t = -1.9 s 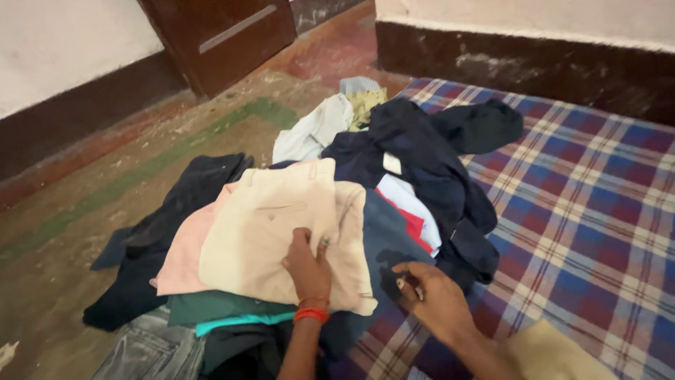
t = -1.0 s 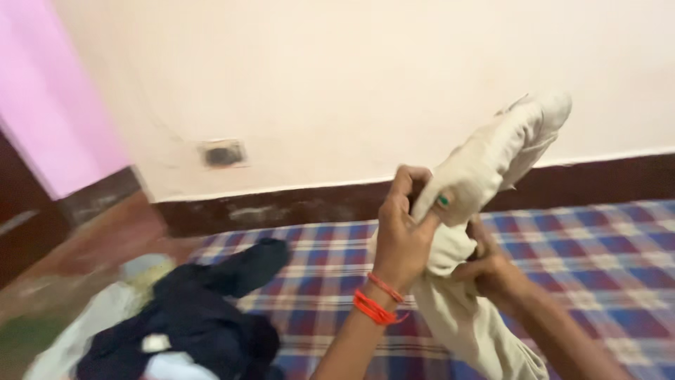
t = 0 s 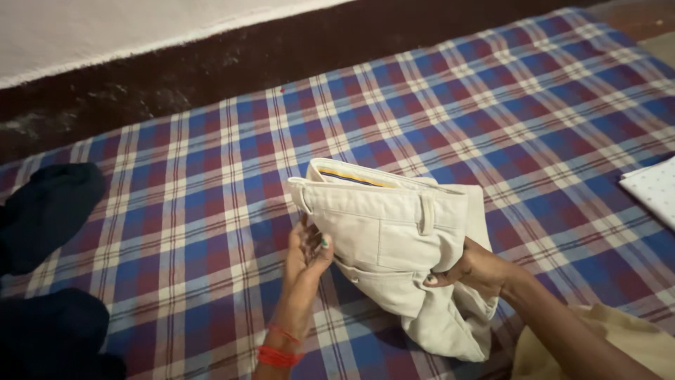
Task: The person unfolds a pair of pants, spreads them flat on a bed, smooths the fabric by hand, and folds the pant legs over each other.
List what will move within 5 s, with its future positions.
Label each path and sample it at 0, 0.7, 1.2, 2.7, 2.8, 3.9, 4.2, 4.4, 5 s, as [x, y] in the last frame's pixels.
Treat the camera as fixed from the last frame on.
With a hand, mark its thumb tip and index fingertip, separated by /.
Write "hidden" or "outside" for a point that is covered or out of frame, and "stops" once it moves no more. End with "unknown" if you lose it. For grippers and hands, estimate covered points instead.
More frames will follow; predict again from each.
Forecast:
beige pants: [401, 259] [391, 247] [398, 264] [393, 260] [394, 260] [398, 258] [412, 234] [500, 202] hidden
left hand: [331, 237]/[313, 213] [318, 240]/[307, 227] [294, 236]/[330, 234] [317, 242]/[326, 240] [327, 248]/[327, 242] [319, 243]/[314, 244] [295, 200]/[279, 194] [317, 55]/outside unknown
right hand: [435, 282]/[416, 230] [423, 241]/[423, 208] [396, 255]/[398, 191] [418, 279]/[417, 269] [411, 282]/[416, 269] [439, 236]/[433, 230] [493, 152]/[469, 148] outside unknown

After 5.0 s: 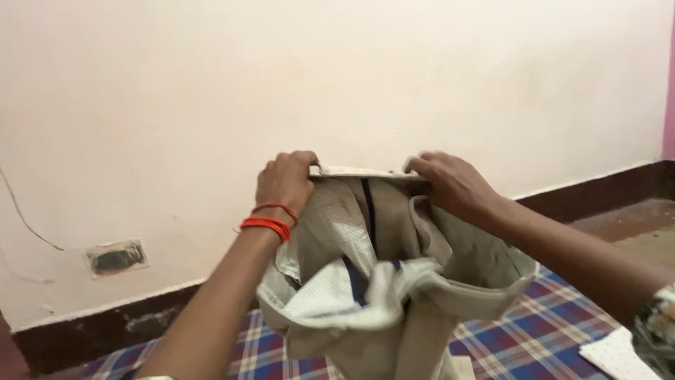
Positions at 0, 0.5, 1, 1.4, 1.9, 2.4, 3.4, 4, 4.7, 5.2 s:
beige pants: [395, 280] [366, 271] [372, 263] [371, 261] [374, 231] [384, 226] [379, 242] [352, 95] [367, 192] [370, 239]
left hand: [303, 176]/[317, 168] [280, 152]/[295, 154] [208, 248]/[213, 244] [214, 217]/[228, 213] [213, 157]/[215, 158] [223, 113]/[236, 120] [226, 182]/[232, 192] outside [168, 107]/[174, 102] [212, 137]/[223, 137]
right hand: [416, 186]/[410, 176] [448, 226]/[448, 209] [490, 150]/[478, 141] [476, 148]/[472, 164] [498, 117]/[504, 134] [505, 80]/[492, 87] [479, 122]/[466, 144] outside [494, 35]/[492, 36] [462, 98]/[456, 107]

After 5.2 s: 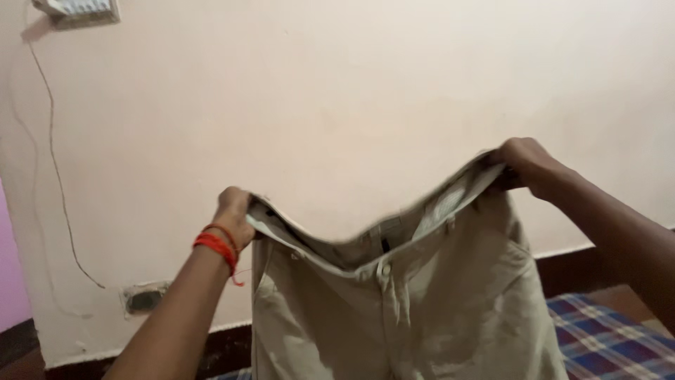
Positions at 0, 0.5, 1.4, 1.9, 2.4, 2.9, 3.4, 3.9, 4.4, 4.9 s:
beige pants: [401, 301] [418, 346] [371, 349] [408, 238] outside outside outside outside outside outside
left hand: [249, 193]/[259, 193] [389, 245]/[366, 231] [355, 235]/[365, 220] [305, 239]/[310, 235] outside outside outside outside outside outside
right hand: [495, 157]/[489, 165] [397, 211]/[388, 216] [372, 374]/[384, 361] [439, 235]/[447, 223] outside outside outside outside outside [324, 372]/[334, 372]

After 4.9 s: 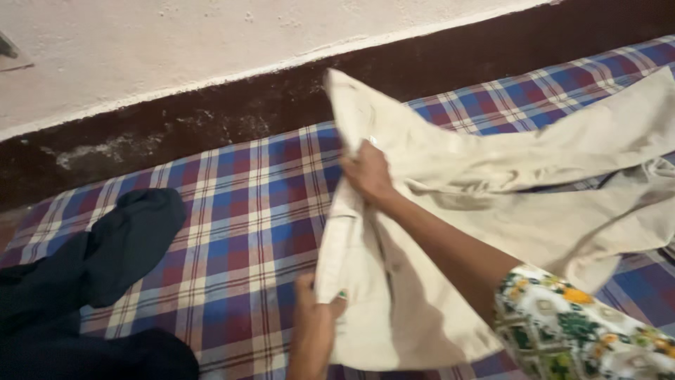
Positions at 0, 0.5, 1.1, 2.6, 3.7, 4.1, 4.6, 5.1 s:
beige pants: [475, 206] [439, 213] [454, 218] [437, 231] [445, 226] [446, 233] stops
left hand: [345, 299]/[330, 281] [332, 332]/[318, 284] [328, 350]/[352, 304] [534, 335]/[538, 292] [542, 344]/[537, 332] [539, 348]/[529, 307] [555, 326]/[534, 298] [542, 320]/[517, 286]
right hand: [345, 157]/[357, 155] [358, 283]/[351, 250] [621, 283]/[612, 253] outside outside outside [636, 260]/[645, 218] [552, 314]/[533, 273]

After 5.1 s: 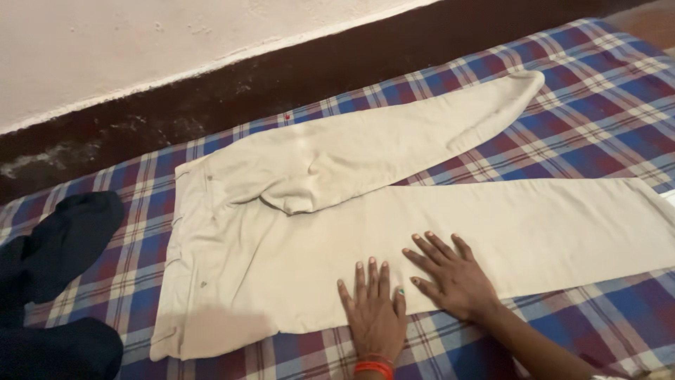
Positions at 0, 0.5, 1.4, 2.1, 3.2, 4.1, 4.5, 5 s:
left hand: [396, 287]/[379, 260] [243, 343]/[258, 292] [197, 352]/[216, 309] [376, 309]/[358, 271] [354, 295]/[337, 262] [220, 278]/[201, 262] [218, 239]/[216, 236] [312, 264]/[298, 240]
right hand: [413, 281]/[405, 247] [416, 313]/[403, 260] [490, 293]/[466, 259] [673, 252]/[635, 218] [492, 267]/[487, 230] [378, 274]/[379, 242] stops

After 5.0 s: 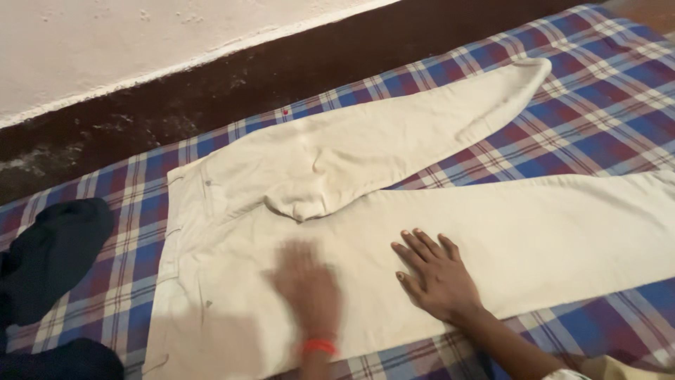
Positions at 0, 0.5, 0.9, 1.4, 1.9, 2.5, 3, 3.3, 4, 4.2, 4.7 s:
left hand: [327, 268]/[310, 243] [400, 293]/[387, 261] [400, 292]/[390, 263] [399, 292]/[392, 266] [399, 291]/[392, 266] [399, 290]/[390, 264] [398, 292]/[388, 266] [398, 294]/[388, 267] [395, 289]/[381, 256] [364, 296]/[350, 258] [282, 271]/[246, 257]
right hand: [399, 276]/[396, 243] [438, 287]/[416, 255] [610, 196]/[632, 173] [463, 263]/[447, 226] [639, 204]/[655, 183] [636, 226]/[654, 202] [622, 218]/[632, 190] [614, 218]/[620, 190] [422, 283]/[412, 246] [422, 280]/[412, 245] [421, 276]/[410, 243]

